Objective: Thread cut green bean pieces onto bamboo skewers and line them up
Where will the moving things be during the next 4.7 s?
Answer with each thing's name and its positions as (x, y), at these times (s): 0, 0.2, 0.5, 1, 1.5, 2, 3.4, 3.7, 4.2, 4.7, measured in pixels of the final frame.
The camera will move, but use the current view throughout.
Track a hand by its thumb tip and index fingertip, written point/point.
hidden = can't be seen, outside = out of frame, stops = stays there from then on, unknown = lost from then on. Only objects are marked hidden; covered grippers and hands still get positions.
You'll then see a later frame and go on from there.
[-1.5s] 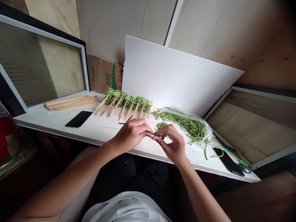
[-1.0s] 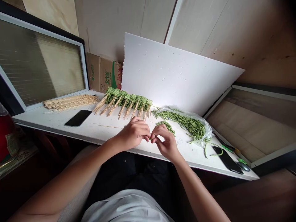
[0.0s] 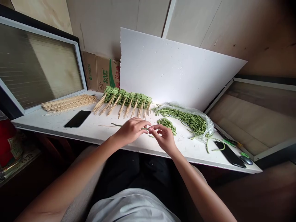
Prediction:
long green bean: (134, 127) (139, 123) (139, 125) (141, 126) (127, 119) (128, 122) (140, 126) (139, 128) (138, 125) (143, 132)
left hand: (147, 130)/(150, 126) (145, 126)/(145, 125) (147, 127)/(148, 130) (148, 131)/(147, 137) (138, 121)/(141, 123) (137, 122)/(143, 123) (143, 128)/(147, 135) (142, 130)/(145, 137) (145, 127)/(147, 131) (145, 132)/(147, 139)
right hand: (149, 129)/(149, 131) (154, 126)/(153, 127) (150, 131)/(152, 130) (152, 133)/(149, 136) (151, 131)/(153, 131) (157, 125)/(152, 132) (153, 132)/(150, 136) (150, 133)/(149, 137) (150, 130)/(150, 131) (154, 132)/(149, 136)

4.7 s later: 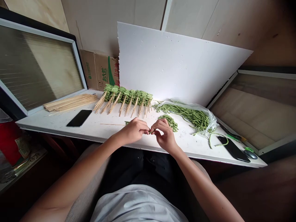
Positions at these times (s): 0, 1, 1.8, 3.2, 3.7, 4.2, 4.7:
long green bean: (144, 129) (134, 121) (145, 124) (139, 125) (137, 125) (145, 127) (146, 124)
left hand: (146, 129)/(148, 136) (138, 123)/(146, 122) (149, 125)/(148, 125) (142, 124)/(145, 130) (142, 126)/(144, 128) (146, 126)/(154, 113) (147, 125)/(152, 114)
right hand: (155, 129)/(151, 133) (155, 125)/(152, 129) (151, 127)/(152, 126) (153, 129)/(153, 131) (153, 129)/(153, 130) (148, 130)/(147, 130) (148, 129)/(149, 125)

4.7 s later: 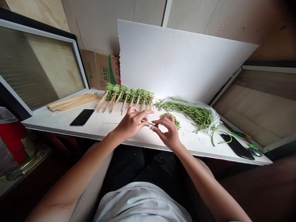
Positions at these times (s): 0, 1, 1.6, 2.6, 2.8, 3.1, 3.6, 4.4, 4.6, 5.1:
long green bean: (148, 123) (150, 128) (139, 116) (153, 122) (154, 124) (154, 122) (154, 127) (152, 129) (152, 129) hidden
left hand: (150, 123)/(154, 113) (150, 125)/(150, 132) (144, 118)/(143, 118) (153, 124)/(152, 122) (155, 125)/(153, 123) (154, 124)/(152, 123) (154, 127)/(155, 130) (151, 129)/(151, 134) (151, 129)/(152, 134) (153, 126)/(152, 128)
right hand: (151, 128)/(152, 123) (153, 130)/(152, 136) (154, 127)/(154, 129) (154, 125)/(154, 124) (155, 125)/(155, 124) (157, 123)/(157, 123) (159, 126)/(155, 129) (154, 128)/(154, 131) (154, 128)/(155, 131) (163, 118)/(163, 118)

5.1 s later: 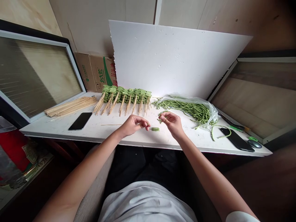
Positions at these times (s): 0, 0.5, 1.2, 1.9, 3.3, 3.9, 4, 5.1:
bamboo skewer with a few bean pieces: (117, 125) (117, 125) (117, 125) (125, 120) (150, 113) stops
short green bean piece: (146, 125) (143, 120) (150, 120) (161, 111) (172, 107) stops
left hand: (150, 125)/(149, 127) (148, 120)/(146, 120) (145, 121)/(145, 117) (119, 122)/(120, 123) (140, 118)/(141, 118) (140, 117)/(141, 118) stops
right hand: (160, 116)/(161, 116) (172, 116)/(171, 116) (153, 124)/(152, 123) (162, 114)/(162, 111) (175, 107)/(170, 108) (173, 108)/(170, 107) stops

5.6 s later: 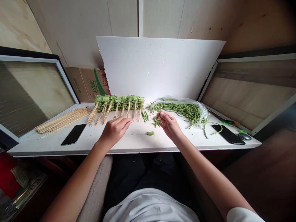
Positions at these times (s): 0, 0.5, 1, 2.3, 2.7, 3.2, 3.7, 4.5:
short green bean piece: (160, 112) (161, 112) (161, 112) (160, 113) (160, 113) (160, 115) (153, 120) (146, 117)
left hand: (130, 123)/(132, 122) (130, 123)/(134, 122) (130, 124)/(135, 123) (131, 125)/(134, 125) (132, 125)/(135, 125) (132, 125)/(136, 125) (135, 127)/(139, 127) (130, 123)/(132, 124)
right hand: (161, 113)/(160, 113) (162, 112)/(161, 114) (161, 113)/(160, 114) (161, 114)/(161, 118) (160, 116)/(160, 115) (159, 115)/(160, 120) (153, 121)/(154, 124) (150, 134)/(149, 135)

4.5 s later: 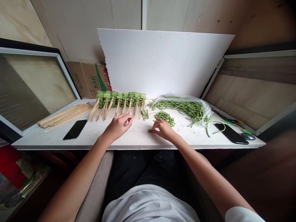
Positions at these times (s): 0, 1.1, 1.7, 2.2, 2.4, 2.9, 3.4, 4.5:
short green bean piece: (150, 130) (162, 112) (161, 113) stops
right hand: (151, 131)/(150, 132) (162, 111)/(160, 111) (162, 111)/(159, 111) (161, 112)/(159, 113) (162, 112)/(160, 113) (161, 113)/(161, 113) stops

